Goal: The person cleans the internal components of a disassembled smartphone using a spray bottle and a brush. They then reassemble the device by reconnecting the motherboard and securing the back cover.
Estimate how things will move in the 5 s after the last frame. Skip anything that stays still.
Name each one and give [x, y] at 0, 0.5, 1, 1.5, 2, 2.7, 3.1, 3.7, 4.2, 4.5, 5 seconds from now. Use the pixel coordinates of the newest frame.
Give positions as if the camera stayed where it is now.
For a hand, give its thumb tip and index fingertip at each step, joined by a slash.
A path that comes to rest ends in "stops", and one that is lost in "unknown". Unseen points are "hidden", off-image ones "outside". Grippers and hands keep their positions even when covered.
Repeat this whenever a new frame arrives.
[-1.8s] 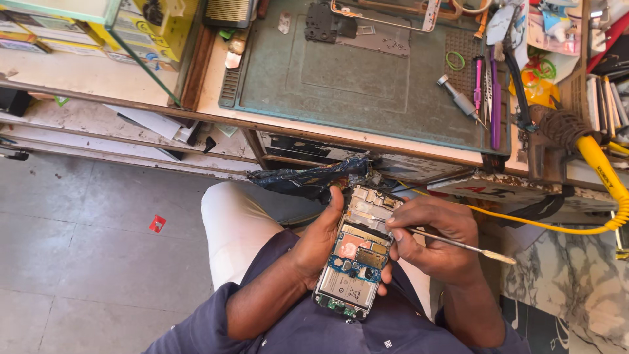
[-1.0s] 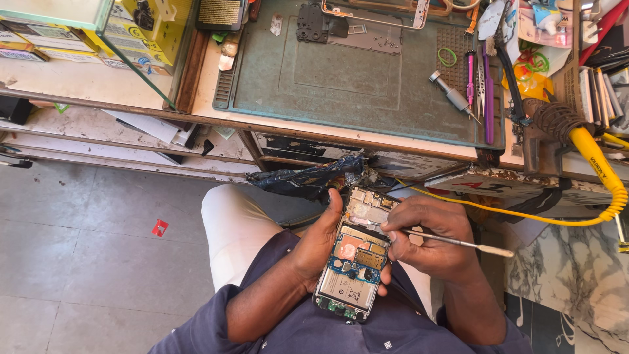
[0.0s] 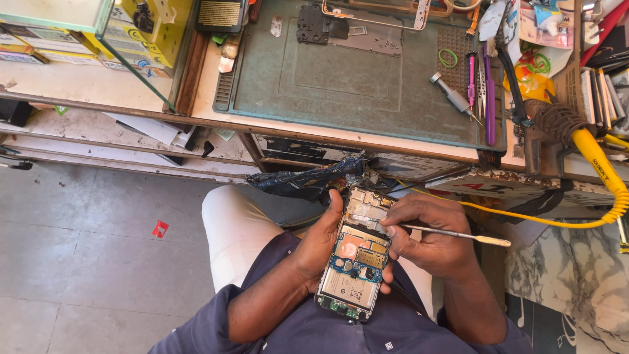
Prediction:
metal spudger: [432, 230] [435, 230] [434, 230] [434, 229] [434, 228] [437, 254] [436, 248] [441, 248] [440, 249] [443, 251] [457, 243]
left hand: [329, 190]/[395, 230] [328, 190]/[394, 229] [328, 190]/[395, 226] [328, 190]/[395, 225] [327, 190]/[395, 227] [324, 188]/[395, 212] [328, 192]/[394, 218] [329, 195]/[395, 222] stops
right hand: [392, 233]/[389, 222] [393, 230]/[390, 222] [392, 231]/[390, 222] [394, 229]/[390, 222] [393, 227]/[391, 220] [389, 247]/[382, 242] [391, 246]/[384, 237] [394, 246]/[387, 237] [393, 247]/[388, 239] [394, 247]/[388, 242] [410, 243]/[404, 233]

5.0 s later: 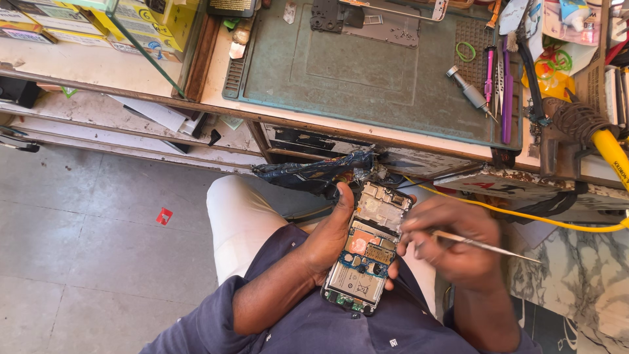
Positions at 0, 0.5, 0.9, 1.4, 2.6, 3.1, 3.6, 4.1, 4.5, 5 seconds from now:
metal spudger: [466, 241] [452, 186] [435, 192] [437, 193] [438, 190] [432, 194] [431, 195] [437, 193] [439, 188] [485, 172]
left hand: [338, 184]/[404, 220] [340, 184]/[405, 223] [342, 185]/[403, 228] [346, 186]/[404, 233] [348, 190]/[403, 225] [347, 188]/[404, 230] [348, 188]/[404, 230] [351, 190]/[405, 231] [348, 192]/[403, 224] [341, 188]/[404, 225]
right hand: [417, 239]/[411, 228] [417, 201]/[410, 195] [394, 217]/[387, 211] [393, 216]/[389, 211] [395, 215]/[391, 209] [393, 219]/[387, 214] [392, 219]/[387, 215] [396, 219]/[391, 211] [395, 212]/[394, 209] [448, 183]/[439, 169]

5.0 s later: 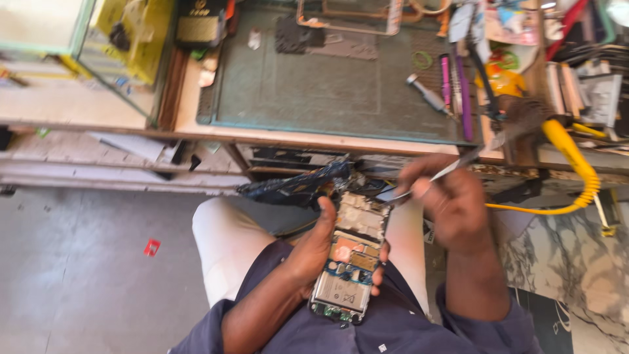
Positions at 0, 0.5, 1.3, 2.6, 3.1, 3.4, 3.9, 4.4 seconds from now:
metal spudger: [447, 170] [481, 79] hidden [469, 99] stops
purple toothbrush: [464, 94] [464, 94] [471, 48] [368, 199] [369, 205] [364, 215] [383, 188] [384, 187]
left hand: [320, 198]/[383, 228] [305, 199]/[379, 201] [301, 194]/[375, 200] [317, 197]/[382, 234] [319, 200]/[382, 228] [318, 200]/[382, 231] [320, 198]/[385, 226] [321, 198]/[385, 224]
right hand: [417, 183]/[407, 171] [472, 92]/[489, 62] [477, 72]/[488, 58] [376, 212]/[371, 212] [379, 217]/[370, 213] [377, 218]/[370, 218] [394, 196]/[388, 192] [389, 195]/[384, 193]

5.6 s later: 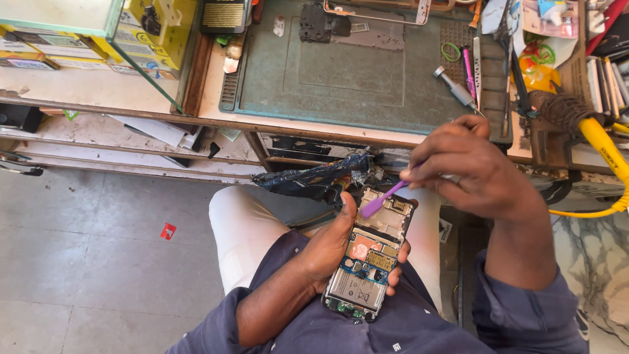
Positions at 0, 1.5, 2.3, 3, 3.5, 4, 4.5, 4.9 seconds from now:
opened smartphone body: [369, 256] [366, 253] [365, 255] [355, 238] stops
blue phone motherboard: [371, 260] [369, 259] [366, 260] [357, 245] stops
purple toothbrush: [413, 178] [398, 200] [416, 189] [433, 216] [427, 206] [419, 209] [436, 212] [440, 216]
left hand: [340, 194]/[404, 223] [341, 193]/[402, 226] [336, 194]/[400, 224] [317, 197]/[382, 216] [316, 200]/[379, 214] [323, 194]/[383, 224] [329, 190]/[378, 226] [328, 193]/[380, 226]
right hand: [416, 189]/[411, 188] [402, 210]/[399, 204] [419, 200]/[418, 193] [399, 233]/[407, 205] [387, 219]/[387, 213] [420, 218]/[414, 205] [422, 221]/[422, 198] [429, 223]/[426, 205]

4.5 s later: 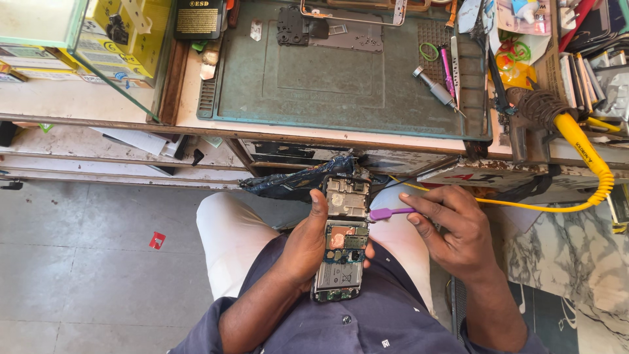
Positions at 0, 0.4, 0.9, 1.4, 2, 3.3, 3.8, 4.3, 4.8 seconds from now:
purple toothbrush: [421, 209] [424, 213] [423, 209] [415, 213] [421, 210] [426, 205] [419, 212] [434, 208] [451, 176]
right hand: [408, 218]/[406, 196] [415, 220]/[411, 203] [415, 217]/[409, 202] [413, 221]/[408, 204] [412, 221]/[408, 204] [418, 215]/[412, 200] [412, 221]/[410, 206] [420, 219]/[413, 205] [441, 187]/[442, 163]

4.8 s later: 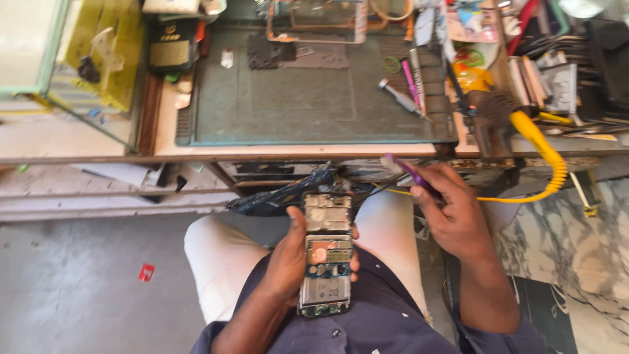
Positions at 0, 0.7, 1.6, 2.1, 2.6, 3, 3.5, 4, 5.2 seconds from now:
opened smartphone body: [327, 255] [318, 249] [316, 248] [319, 246] [321, 249] [321, 251] [323, 250] [326, 251] [326, 254]
blue phone motherboard: [329, 259] [320, 250] [317, 250] [323, 251] [325, 254] [331, 228] [349, 198] [335, 208] [329, 214]
purple toothbrush: [418, 178] [604, 62] [435, 89] [435, 103] stops
left hand: [289, 208]/[353, 231] [273, 204]/[342, 223] [270, 208]/[335, 215] [279, 204]/[337, 213] [282, 206]/[342, 216] [277, 209]/[342, 203] [282, 208]/[346, 222] [287, 208]/[347, 217] [285, 211]/[352, 227]
right hand: [413, 189]/[410, 166] [610, 84]/[622, 72] [429, 106]/[437, 91] [341, 279]/[333, 246] [349, 268]/[344, 245] [360, 232]/[361, 225] [374, 201]/[364, 201] [356, 204]/[348, 201] [349, 209]/[340, 196]

